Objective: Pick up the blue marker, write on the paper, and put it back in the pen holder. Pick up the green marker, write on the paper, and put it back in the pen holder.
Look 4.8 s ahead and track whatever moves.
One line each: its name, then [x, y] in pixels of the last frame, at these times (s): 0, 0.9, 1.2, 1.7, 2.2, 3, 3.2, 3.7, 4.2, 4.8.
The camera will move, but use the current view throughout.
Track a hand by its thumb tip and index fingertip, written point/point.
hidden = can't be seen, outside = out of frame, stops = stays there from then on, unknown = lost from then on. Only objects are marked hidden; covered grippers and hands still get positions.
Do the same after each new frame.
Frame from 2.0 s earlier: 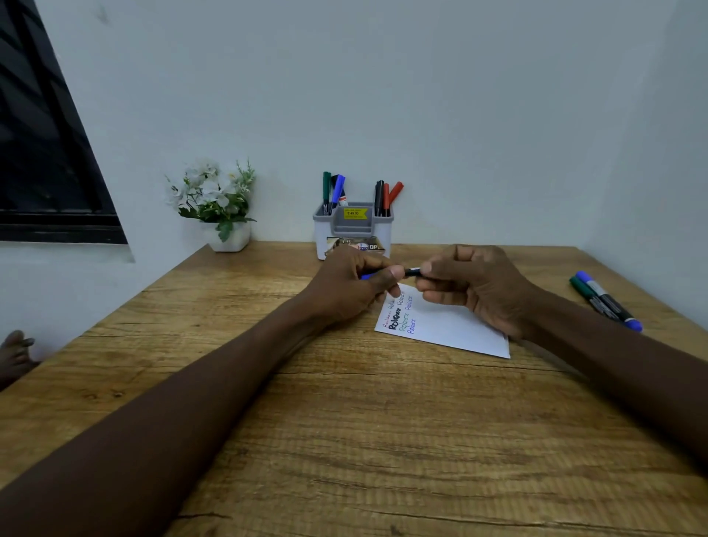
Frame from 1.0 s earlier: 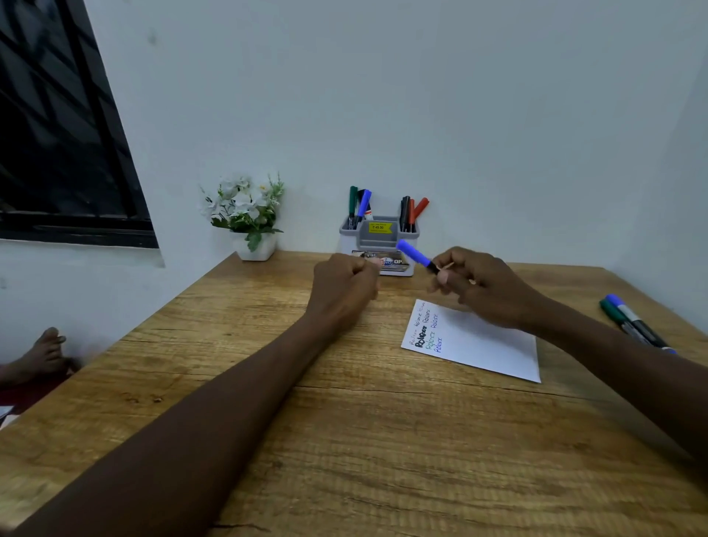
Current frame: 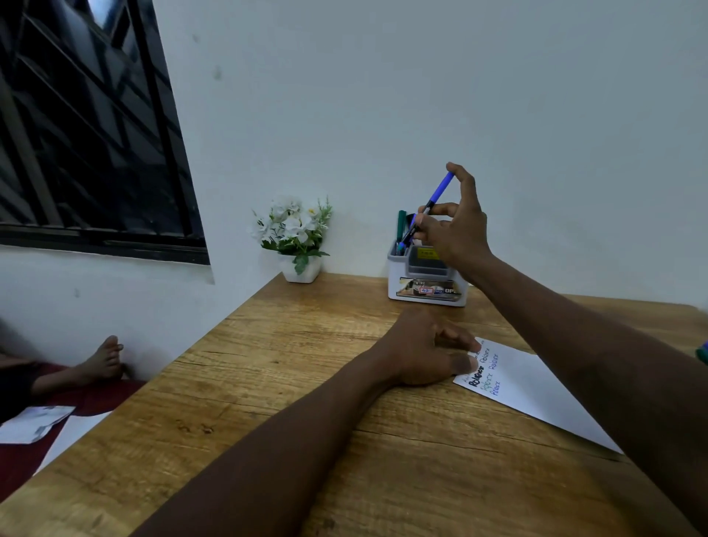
thin blue marker: [426, 211] [399, 243] stops
green marker: [702, 355] [702, 355] [702, 355] [702, 355] outside [640, 385] [646, 390] [639, 382] [621, 360] [504, 309]
green marker cap: outside outside outside outside [683, 360] [636, 355] [631, 354] [618, 351] [596, 322] [473, 307]
white paper with writing: [533, 390] [533, 390] [533, 390] [533, 390] [533, 390] [533, 390] [533, 390] [531, 398] [552, 399] [573, 419]
left hand: [471, 360]/[474, 344] [471, 360]/[475, 343] [475, 356]/[479, 340] [520, 373]/[517, 355] [537, 379]/[525, 360] [535, 378]/[526, 363] [513, 373]/[511, 357] [501, 390]/[514, 373] [521, 396]/[509, 378] [470, 292]/[472, 307]
right hand: [422, 221]/[450, 169] [413, 243]/[423, 220] [452, 256]/[450, 250] [557, 347]/[561, 349] [707, 374]/outside [644, 375]/[654, 350] [636, 373]/[649, 349] [626, 356]/[660, 339] [612, 339]/[651, 353] [521, 292]/[496, 308]

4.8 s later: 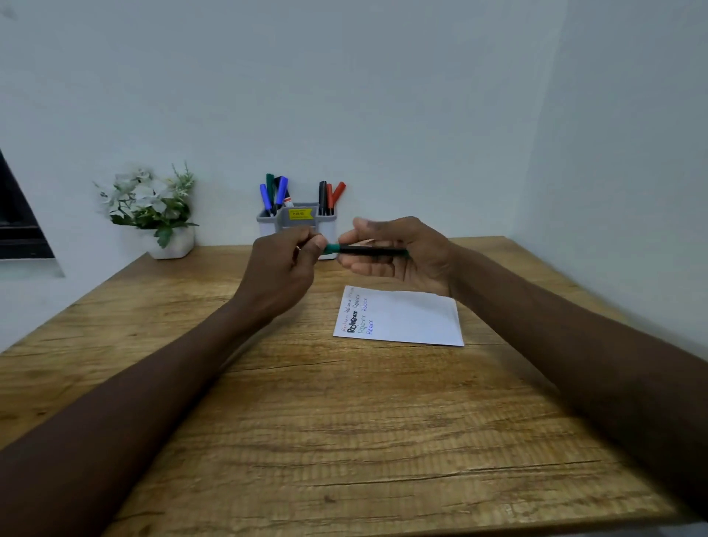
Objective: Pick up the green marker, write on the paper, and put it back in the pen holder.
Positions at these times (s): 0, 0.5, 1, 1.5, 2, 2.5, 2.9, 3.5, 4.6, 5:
green marker: [360, 250] [386, 247] [428, 253] [402, 258] [398, 263] [398, 259] [400, 257] [401, 256] [402, 255] [403, 249]
green marker cap: [326, 249] [322, 245] [318, 241] [335, 269] [334, 269] [336, 269] [336, 269] [336, 269] [336, 271] [349, 268]
left hand: [320, 235]/[326, 249] [350, 245]/[346, 280] [340, 243]/[329, 272] [350, 313]/[337, 290] [349, 313]/[336, 291] [348, 313]/[335, 290] [349, 313]/[336, 290] [350, 314]/[336, 290] [351, 313]/[334, 292] [348, 259]/[350, 293]
right hand: [355, 227]/[343, 247] [352, 223]/[348, 271] [384, 269]/[378, 279] [377, 297]/[381, 303] [374, 301]/[376, 307] [376, 300]/[379, 305] [373, 299]/[377, 303] [375, 297]/[381, 303] [375, 293]/[379, 300] [368, 282]/[375, 272]

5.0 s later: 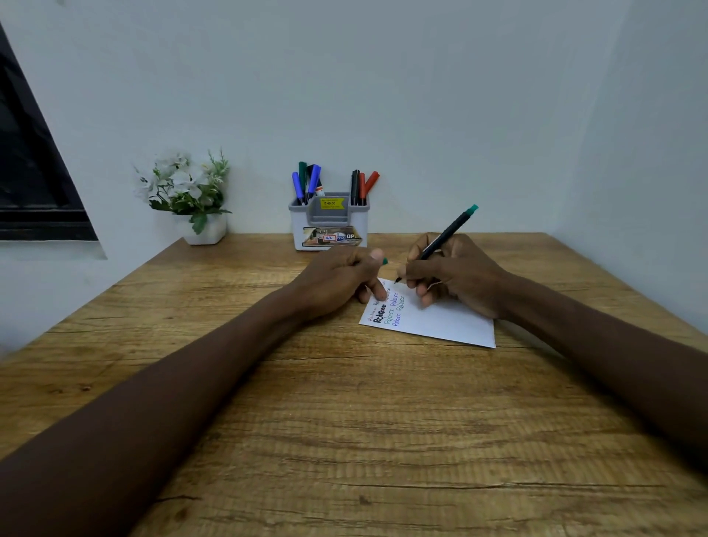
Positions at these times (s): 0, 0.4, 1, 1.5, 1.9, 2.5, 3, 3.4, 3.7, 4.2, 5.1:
green marker: [437, 244] [443, 247] [426, 253] [404, 255] [390, 262] [376, 256] [383, 201] [354, 168] [341, 169] [344, 184] [338, 191]
green marker cap: [383, 261] [358, 268] [351, 264] [352, 261] [349, 259] [348, 238] [386, 169] [363, 140] [348, 142] [344, 161] [337, 173]
left hand: [382, 252]/[382, 287] [379, 267]/[386, 269] [371, 262]/[379, 260] [373, 260]/[379, 258] [373, 262]/[371, 256] [369, 241]/[345, 218] [389, 286]/[387, 278] [394, 293]/[393, 283] [393, 294]/[392, 283] [394, 293]/[393, 282] [389, 290]/[389, 279]
right hand: [402, 276]/[409, 267] [435, 241]/[405, 254] [413, 248]/[415, 250] [418, 248]/[405, 248] [401, 263]/[401, 266] [382, 260]/[367, 256] [380, 206]/[389, 140] [349, 171]/[368, 117] [341, 164]/[350, 120] [343, 177]/[343, 146] [361, 190]/[358, 180]

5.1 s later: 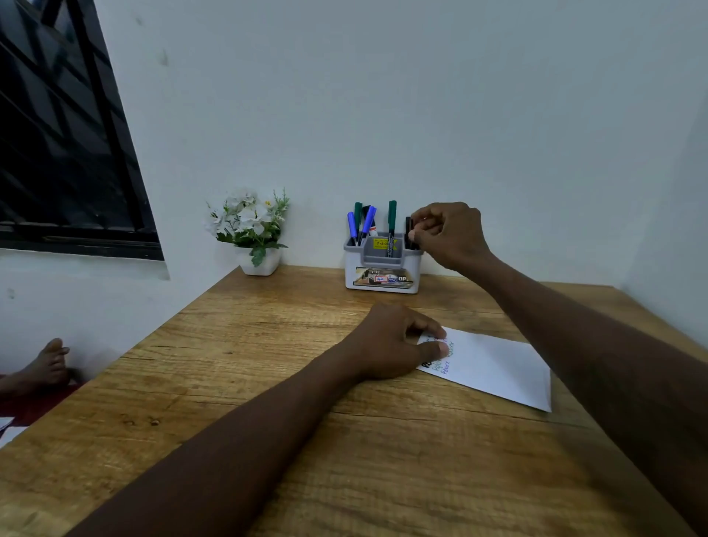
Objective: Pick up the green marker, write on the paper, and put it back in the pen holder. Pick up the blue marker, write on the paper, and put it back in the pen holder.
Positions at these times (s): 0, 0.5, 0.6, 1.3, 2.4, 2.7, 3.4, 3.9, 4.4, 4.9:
thick blue marker with black and silver barrel: hidden [571, 347] [571, 347] [534, 294] [511, 311] [500, 295] [492, 325] stops
wide blue marker cap: hidden hidden [519, 317] [496, 278] [417, 302] [412, 313] [406, 312] stops
white paper with writing: [489, 367] [489, 367] [489, 367] [489, 367] [489, 367] [489, 366] [476, 364] stops
left hand: [446, 345]/[445, 331] [452, 341]/[448, 332] [452, 337]/[452, 339] [443, 316]/[445, 281] [410, 282]/[407, 319] [441, 353]/[433, 326] [435, 350]/[424, 316] [433, 349]/[418, 308] [433, 348]/[417, 304] [433, 348]/[414, 302]
right hand: [418, 236]/[415, 225] [494, 296]/[497, 299] [508, 303]/[518, 302] [515, 283]/[511, 284] [486, 283]/[468, 268] [473, 301]/[452, 286] [458, 341]/[460, 349] [460, 349]/[466, 358] stops

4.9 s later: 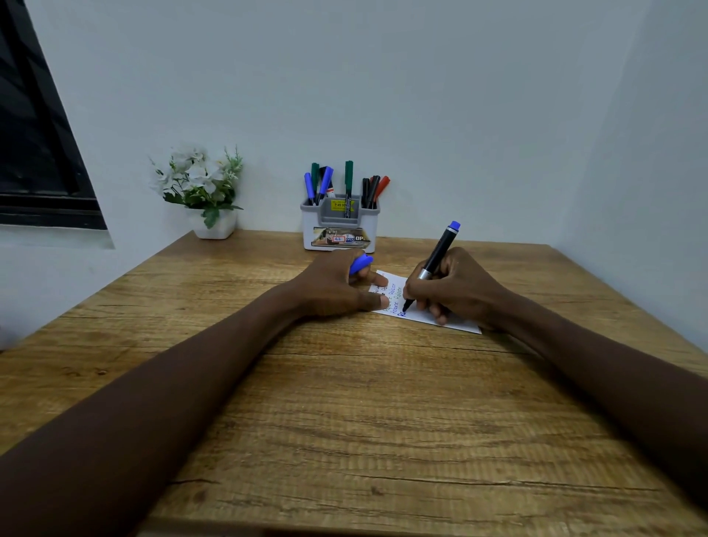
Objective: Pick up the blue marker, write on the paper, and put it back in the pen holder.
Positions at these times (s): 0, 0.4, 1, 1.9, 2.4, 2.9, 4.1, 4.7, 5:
thick blue marker with black and silver barrel: [431, 266] [432, 266] [432, 264] [435, 261] [436, 259] [435, 259] [439, 245] [411, 259] [414, 267]
wide blue marker cap: [361, 264] [361, 265] [360, 264] [360, 264] [360, 264] [361, 264] [368, 260] [379, 259] [384, 267]
left hand: [386, 297]/[369, 258] [384, 298]/[378, 267] [385, 300]/[374, 268] [387, 300]/[378, 270] [386, 300]/[382, 278] [388, 299]/[384, 276] [393, 258]/[395, 252] [380, 236]/[398, 236] [386, 242]/[408, 246]
right hand: [410, 292]/[414, 301] [408, 291]/[413, 300] [409, 289]/[413, 297] [410, 285]/[414, 293] [410, 283]/[416, 292] [411, 283]/[416, 292] [437, 237]/[423, 248] [414, 254]/[412, 259] [414, 258]/[411, 269]

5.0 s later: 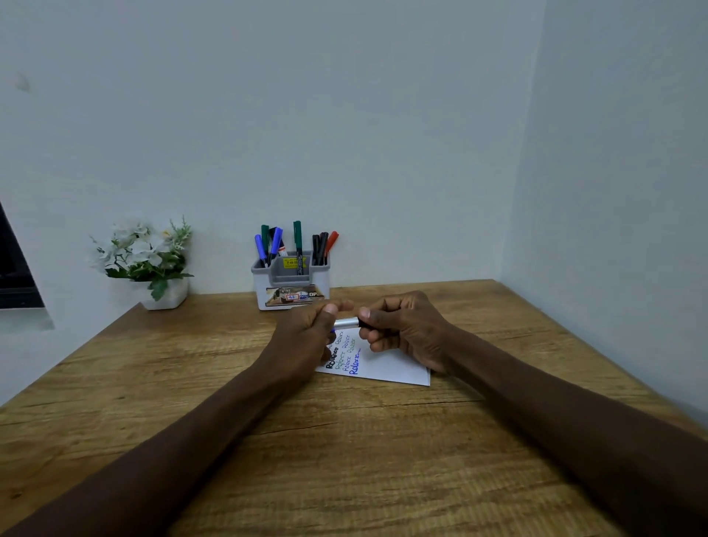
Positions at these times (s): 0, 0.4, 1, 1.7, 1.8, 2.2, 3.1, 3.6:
thick blue marker with black and silver barrel: [362, 323] [358, 322] [357, 317] [361, 305] [359, 300] [341, 290] [305, 227] [292, 246]
wide blue marker cap: [332, 327] [328, 325] [337, 311] [342, 279] [347, 265] [345, 254] [314, 205] [293, 227]
left hand: [332, 302]/[354, 303] [328, 298]/[354, 305] [327, 300]/[331, 295] [337, 333]/[338, 314] [339, 342]/[340, 326] [331, 341]/[332, 333] stops
right hand: [360, 315]/[360, 325] [358, 306]/[351, 324] [350, 316]/[342, 313] [352, 298]/[351, 277] [352, 290]/[353, 257] [341, 283]/[345, 241] [305, 225]/[315, 196] [291, 246]/[291, 218]

